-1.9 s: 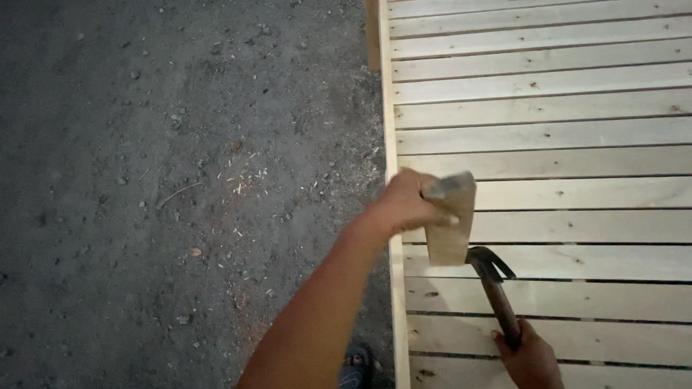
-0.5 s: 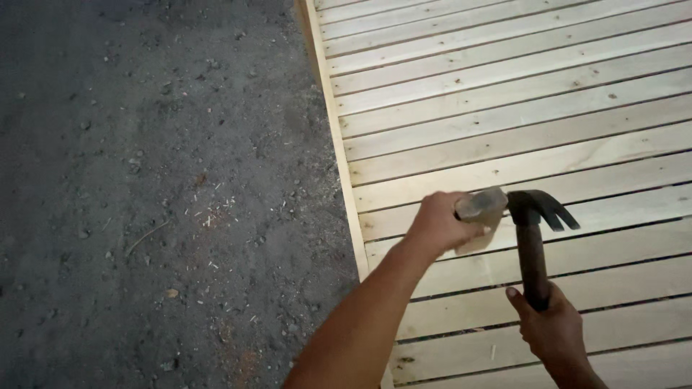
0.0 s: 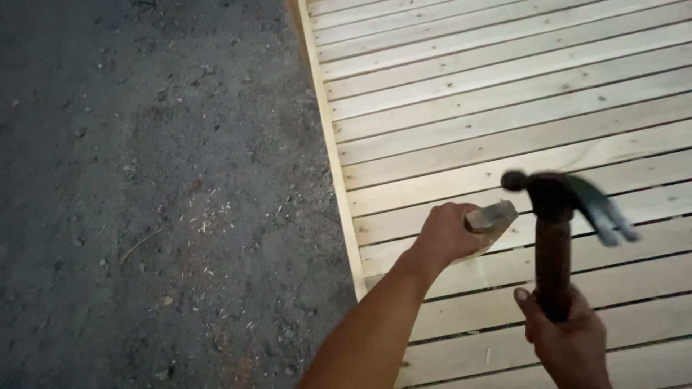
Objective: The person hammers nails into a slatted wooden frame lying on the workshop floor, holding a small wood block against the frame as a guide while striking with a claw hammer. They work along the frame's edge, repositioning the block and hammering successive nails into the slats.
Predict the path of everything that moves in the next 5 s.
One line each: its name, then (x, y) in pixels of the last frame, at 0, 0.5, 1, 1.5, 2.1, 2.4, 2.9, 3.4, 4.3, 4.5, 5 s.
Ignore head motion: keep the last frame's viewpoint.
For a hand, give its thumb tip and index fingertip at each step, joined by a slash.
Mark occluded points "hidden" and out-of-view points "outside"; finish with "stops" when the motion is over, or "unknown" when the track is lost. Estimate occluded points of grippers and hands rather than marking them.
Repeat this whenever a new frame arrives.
claw hammer: (554, 233) (527, 247) (528, 251) (523, 266) (535, 253) (538, 267) (511, 271) (494, 268) (425, 289) (427, 293) (408, 287)
wedge-shaped wood block: (487, 228) (487, 234) (484, 242) (479, 242) (481, 238) (480, 240) (470, 249) (470, 241) stops
left hand: (484, 244)/(482, 219) (489, 244)/(482, 224) (481, 247)/(473, 230) (485, 248)/(478, 240) (490, 249)/(482, 230) (492, 249)/(480, 238) (464, 258)/(460, 240) (447, 264)/(458, 237) (358, 264)/(366, 246) (366, 268)/(373, 247) (380, 224)/(382, 203)
right hand: (520, 291)/(536, 302) (519, 306)/(549, 306) (542, 318)/(567, 318) (530, 327)/(555, 317) (530, 321)/(559, 314) (538, 319)/(562, 304) (510, 334)/(529, 325) (485, 329)/(510, 316) (430, 333)/(445, 329) (427, 334)/(442, 329) (405, 321)/(421, 314)

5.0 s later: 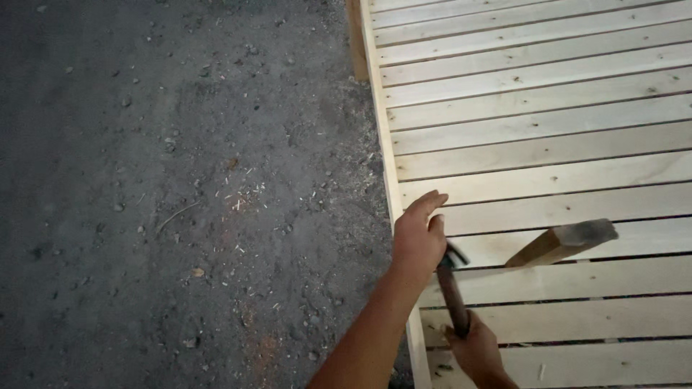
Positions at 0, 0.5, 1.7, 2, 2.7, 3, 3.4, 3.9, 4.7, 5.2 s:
claw hammer: (450, 287) (459, 279) (447, 284) (463, 283) (492, 328) (610, 324) (569, 295) (675, 315) (536, 299) (637, 304)
wedge-shaped wood block: (561, 242) (561, 242) (561, 242) (561, 242) (561, 242) (587, 242) (579, 238) (571, 241) (548, 239) (542, 240)
left hand: (438, 217)/(443, 196) (414, 220)/(417, 204) (407, 223)/(412, 210) (412, 227)/(419, 214) (589, 266)/(565, 201) (576, 248)/(582, 212) (568, 249)/(574, 210) (562, 249)/(571, 208) (543, 252)/(556, 208) (537, 255)/(551, 213)
right hand: (445, 321)/(461, 317) (449, 318)/(465, 315) (454, 327)/(468, 317) (459, 325)/(472, 315) (485, 364)/(503, 356) (571, 340)/(573, 355) (548, 326)/(562, 334) (609, 302)/(614, 319) (518, 318)/(522, 335) (561, 309)/(561, 322)

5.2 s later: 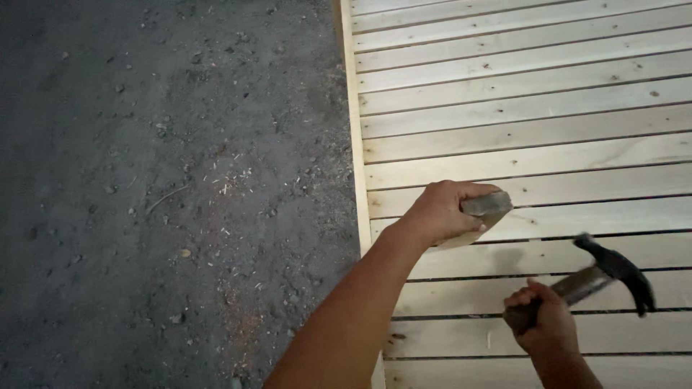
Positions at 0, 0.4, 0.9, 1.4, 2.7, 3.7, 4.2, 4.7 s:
claw hammer: (585, 283) (499, 276) (609, 192) (562, 236) (481, 293) (458, 330) (420, 291) (420, 284)
left hand: (481, 231)/(497, 192) (473, 228)/(481, 182) (473, 227)/(444, 156) (468, 231)/(442, 159) (405, 235)/(413, 193) (370, 271)/(375, 242) (354, 250)/(347, 217) (371, 253)/(369, 220)
right hand: (517, 289)/(515, 301) (471, 310)/(481, 318) (540, 286)/(559, 292) (529, 303)/(553, 293) (492, 351)/(506, 327) (457, 377)/(477, 362) (424, 335)/(439, 333) (426, 332)/(438, 321)

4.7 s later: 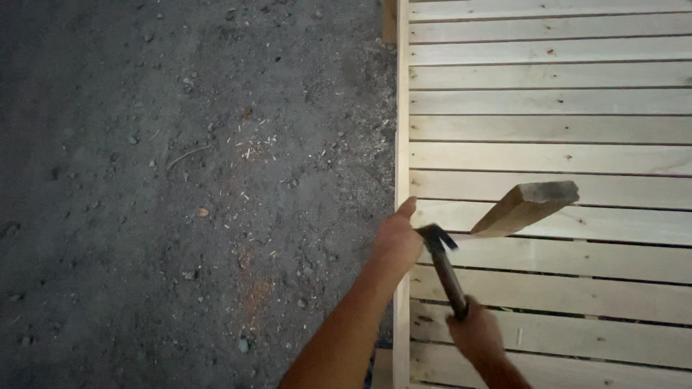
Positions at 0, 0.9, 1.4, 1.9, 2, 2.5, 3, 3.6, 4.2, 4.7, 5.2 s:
claw hammer: (446, 270) (442, 277) (486, 303) (530, 301) (529, 303) (527, 303) (520, 290) (508, 261) (514, 275) (453, 316) (483, 317)
wedge-shaped wood block: (526, 207) (526, 207) (530, 206) (447, 205) (439, 213) (525, 222) (461, 231) (449, 241) (448, 242) (454, 239) (454, 240)
left hand: (407, 232)/(408, 199) (399, 182)/(396, 169) (519, 228)/(521, 179) (439, 212)/(426, 184) (416, 211)/(404, 188) (538, 242)/(535, 214) (465, 239)/(463, 210) (464, 250)/(443, 183) (464, 253)/(453, 194) (461, 255)/(460, 221) (463, 254)/(465, 222)
right hand: (447, 318)/(459, 308) (455, 315)/(465, 310) (502, 344)/(510, 335) (532, 351)/(545, 336) (528, 351)/(542, 336) (523, 347)/(537, 336) (512, 337)/(532, 336) (514, 318)/(531, 299) (512, 333)/(530, 319) (461, 356)/(472, 341) (452, 377)/(464, 376)

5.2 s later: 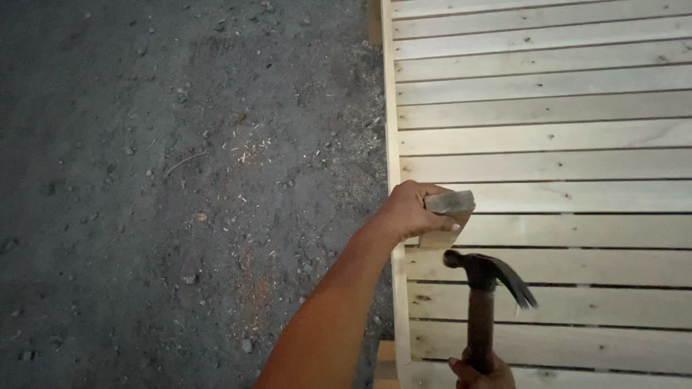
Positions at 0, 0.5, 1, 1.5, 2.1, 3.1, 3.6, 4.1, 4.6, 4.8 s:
claw hammer: (481, 300) (453, 304) (460, 307) (450, 298) (455, 295) (460, 288) (458, 285) (447, 287) (447, 286) (450, 278)
left hand: (455, 232)/(456, 203) (457, 231)/(457, 202) (457, 230)/(455, 199) (460, 227)/(456, 197) (457, 224)/(453, 196) (458, 222)/(453, 194) (456, 220)/(449, 191) stops
right hand: (455, 361)/(466, 359) (431, 346)/(437, 347) (427, 347)/(436, 353) (436, 355)/(442, 356) (463, 336)/(476, 318) (477, 335)/(484, 323) (467, 333)/(476, 318) (459, 330)/(466, 315) (466, 332)/(471, 320) (475, 334)/(481, 318)

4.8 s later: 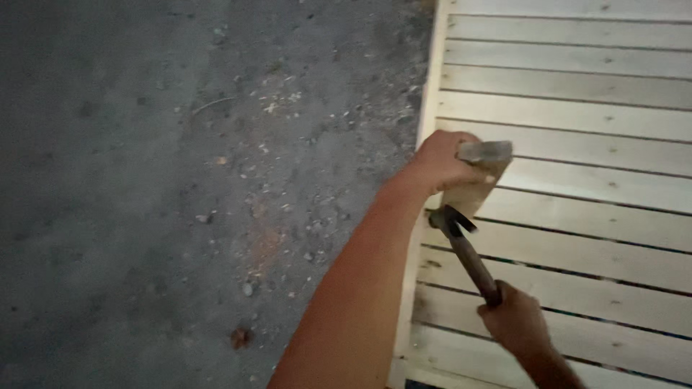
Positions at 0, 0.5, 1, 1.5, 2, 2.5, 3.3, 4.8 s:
claw hammer: (466, 253) (469, 276) (497, 305) (483, 302) (469, 302) (468, 304) (475, 288) (464, 261)
right hand: (482, 310)/(490, 297) (490, 326)/(495, 310) (492, 341)/(504, 319) (491, 341)/(497, 315) (486, 345)/(491, 330) (491, 348)/(496, 332) (493, 334)/(502, 319) (481, 315)/(484, 301)

